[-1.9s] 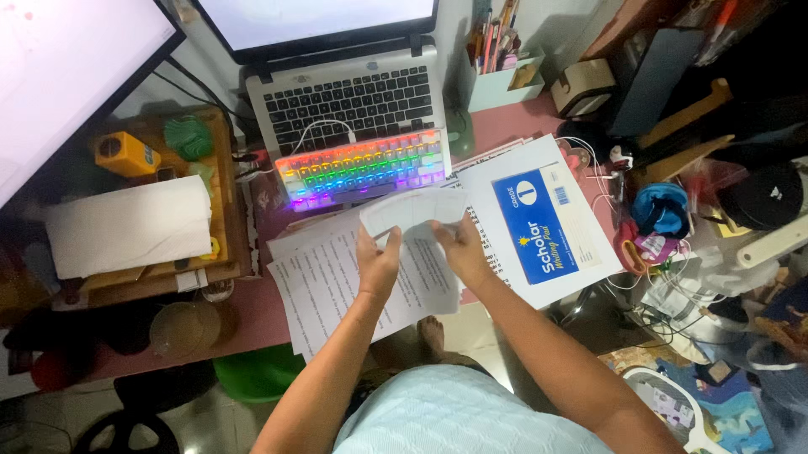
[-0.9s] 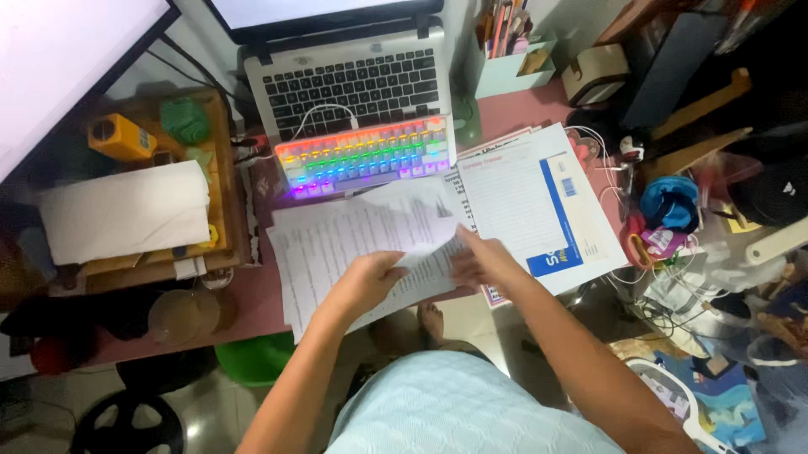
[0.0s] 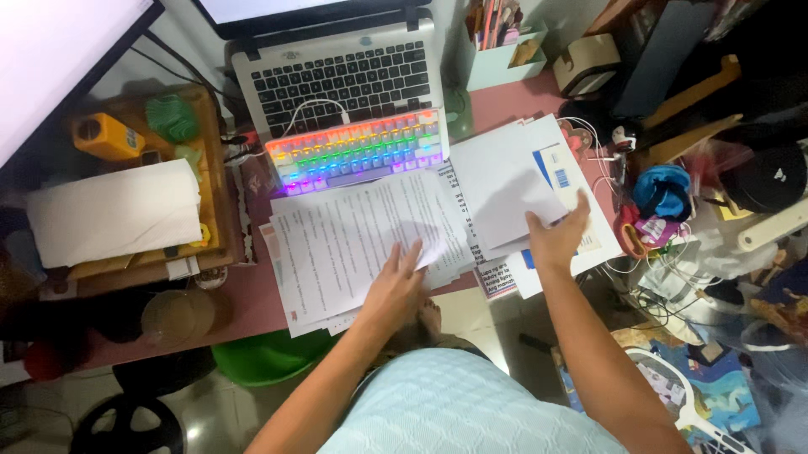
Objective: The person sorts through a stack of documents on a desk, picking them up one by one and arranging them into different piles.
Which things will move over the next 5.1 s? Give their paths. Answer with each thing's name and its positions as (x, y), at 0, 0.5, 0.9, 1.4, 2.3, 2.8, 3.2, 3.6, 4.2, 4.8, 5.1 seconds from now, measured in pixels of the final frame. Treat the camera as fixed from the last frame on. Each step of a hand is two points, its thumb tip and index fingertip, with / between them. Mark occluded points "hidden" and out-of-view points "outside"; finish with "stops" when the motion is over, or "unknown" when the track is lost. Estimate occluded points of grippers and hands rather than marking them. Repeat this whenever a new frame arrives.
stack of printed text documents: (364, 246) (365, 248) (368, 246) (372, 245) (367, 243) (363, 246) (359, 247) (362, 245) (408, 244) (401, 189) (395, 213)
left hand: (419, 296)/(423, 270) (419, 291)/(416, 253) (370, 236)/(377, 202) (422, 280)/(422, 238) (395, 268)/(421, 254) (406, 285)/(411, 252) (383, 267)/(410, 235) (408, 279)/(410, 261) (403, 253)/(361, 188) (356, 214)/(348, 194) (350, 225)/(344, 207)
right hand: (529, 212)/(580, 191) (460, 254)/(473, 257) (468, 195)/(460, 215) (444, 226)/(451, 224) (461, 193)/(456, 188) (432, 234)/(432, 241) (453, 237)/(462, 234) (452, 218)/(449, 230) (437, 256)/(437, 240) (459, 204)/(454, 207) (445, 210)/(451, 186)

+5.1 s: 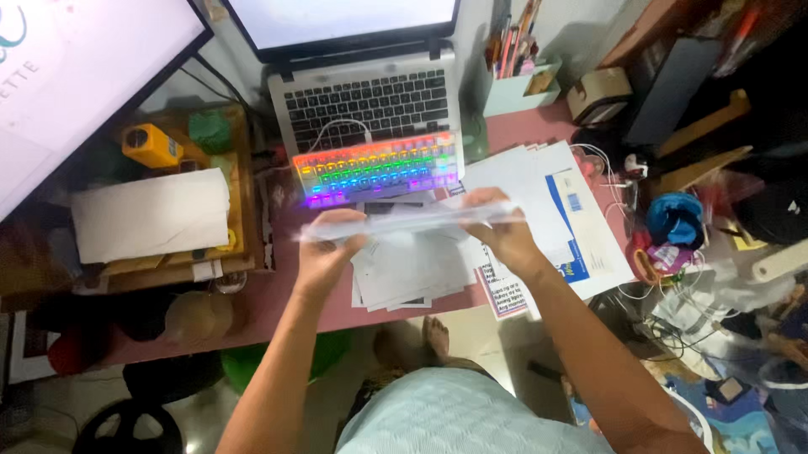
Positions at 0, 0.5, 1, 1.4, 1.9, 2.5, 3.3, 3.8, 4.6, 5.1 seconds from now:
stack of printed text documents: (410, 224) (428, 180) (402, 161) (375, 135) (275, 97) (395, 191) (426, 229) (419, 235) (421, 230) (418, 241)
blank white paper sheets: (520, 189) (520, 189) (520, 189) (520, 189) (479, 189) (507, 179) stops
left hand: (367, 234)/(361, 217) (364, 204)/(363, 192) (364, 171)/(365, 159) (345, 166)/(341, 154) (270, 145)/(264, 127) (353, 189)/(362, 181) (341, 234)/(329, 211) (356, 244)/(340, 209) (311, 238)/(319, 235) (319, 226)/(279, 185)
right hand: (458, 224)/(465, 201) (455, 208)/(455, 208) (457, 234)/(457, 194) (446, 251)/(478, 216) (495, 195)/(511, 172) (506, 196)/(540, 95) (519, 216)/(514, 202) (492, 226)/(488, 206) (490, 215)/(488, 206) (500, 211)/(492, 205)

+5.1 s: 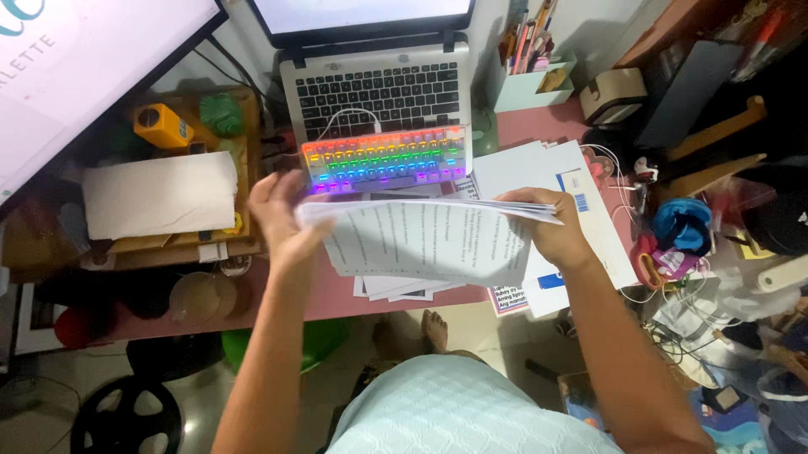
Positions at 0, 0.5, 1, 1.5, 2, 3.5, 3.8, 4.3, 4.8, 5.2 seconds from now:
stack of printed text documents: (427, 232) (427, 204) (415, 202) (397, 195) (424, 200) (524, 225) stops
stack of small white papers and photo prints: (407, 284) (407, 284) (407, 284) (407, 284) (407, 284) (394, 240) (420, 208) (407, 254) (414, 231) (416, 233)
left hand: (327, 214)/(291, 172) (349, 221)/(345, 204) (355, 216)/(354, 212) (345, 190)/(292, 145) (380, 213)/(376, 204) (369, 236)/(360, 196) (388, 312)/(395, 257) (374, 237)/(382, 231) (407, 223)/(410, 211) (392, 240)/(366, 210)
right hand: (507, 208)/(500, 202) (493, 213)/(495, 193) (474, 200)/(484, 150) (465, 183)/(457, 165) (469, 207)/(471, 231) (421, 221)/(426, 184) (479, 176)/(492, 158) (467, 217)/(458, 191) (462, 217)/(457, 207) (488, 218)/(459, 205)

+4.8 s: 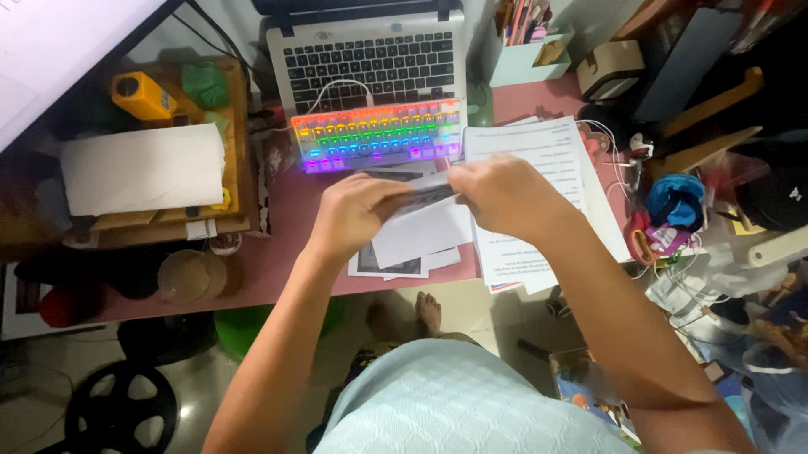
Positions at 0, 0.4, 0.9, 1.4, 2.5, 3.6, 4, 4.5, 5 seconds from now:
stack of small white papers and photo prints: (417, 208) (417, 214) (417, 244) (408, 240) (420, 230) (419, 227) (414, 218) (400, 217) (415, 207)
left hand: (402, 204)/(406, 193) (387, 223)/(359, 192) (384, 238)/(355, 201) (348, 243)/(345, 236) (371, 242)/(380, 249) (369, 243)/(367, 232) (369, 240)/(366, 222) (380, 226)/(382, 214) (395, 221)/(393, 211)
right hand: (460, 198)/(455, 187) (485, 200)/(456, 186) (444, 235)/(429, 217) (429, 232)/(409, 206) (435, 229)/(465, 200) (474, 250)/(465, 210) (461, 229)/(465, 209) (434, 220)/(414, 204) (443, 222)/(441, 208)

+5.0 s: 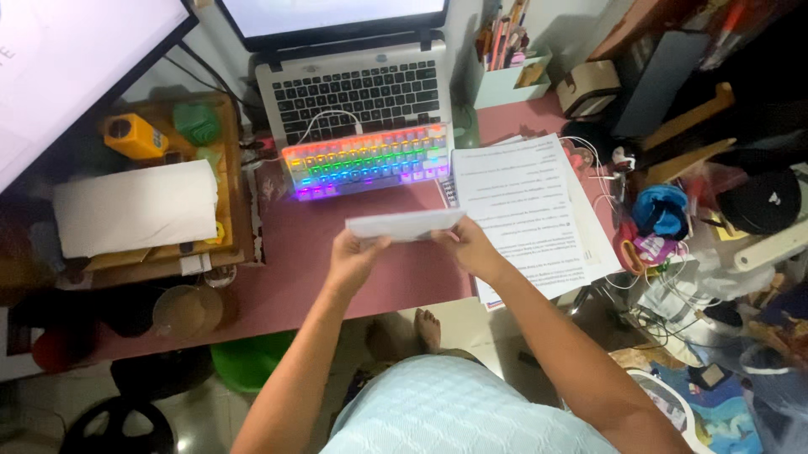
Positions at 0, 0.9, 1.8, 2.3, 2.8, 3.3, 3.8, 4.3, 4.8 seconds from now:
stack of printed text documents: (520, 217) (520, 217) (525, 225) (523, 224) (538, 192) (461, 250) (421, 257) stops
stack of small white papers and photo prints: (404, 226) (395, 216) (397, 216) (394, 216) (303, 166) (217, 155) (399, 250) stops
left hand: (388, 239)/(385, 229) (378, 238)/(377, 226) (380, 239)/(378, 227) (379, 242)/(378, 230) (305, 208)/(301, 199) (253, 207)/(229, 190) (391, 262)/(384, 250) stops
right hand: (434, 237)/(432, 224) (538, 197)/(569, 157) (539, 193)/(565, 152) (539, 192)/(545, 167) (563, 152)/(567, 127) (490, 270)/(497, 255) (487, 275)/(497, 263) (525, 221)/(554, 190) (533, 205)/(558, 179)

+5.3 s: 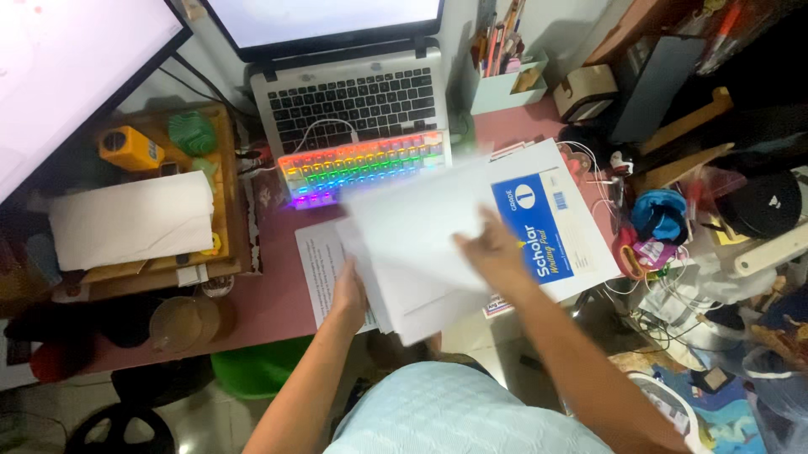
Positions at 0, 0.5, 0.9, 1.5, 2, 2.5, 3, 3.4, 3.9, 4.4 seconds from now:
blank white paper sheets: (423, 246) (393, 250) (411, 233) (416, 254) (412, 248) (401, 197) (405, 259) (398, 260) hidden hidden
stack of small white papers and photo prints: (379, 277) (389, 254) (406, 229) (412, 253) (408, 248) (394, 197) (403, 259) (399, 260) (406, 267) (421, 247)
blue Scholar writing pad: (543, 227) (543, 227) (543, 227) (543, 227) (543, 227) (543, 227) (545, 221) (474, 205) (405, 256) (427, 249)
left hand: (354, 253)/(372, 253) (373, 265)/(370, 247) (335, 264)/(337, 234) (375, 269)/(369, 258) (374, 264)/(367, 251) (386, 233)/(384, 213) (386, 272)/(381, 258) (383, 273)/(379, 262) (389, 273)/(374, 261) (403, 268)/(403, 253)
right hand: (457, 239)/(478, 209) (447, 262)/(468, 225) (462, 244)/(457, 236) (453, 259)/(452, 244) (444, 247)/(441, 233) (434, 242)/(432, 230) (509, 240)/(529, 215) (511, 196)/(508, 185) (433, 242)/(449, 225) (448, 267)/(445, 237)

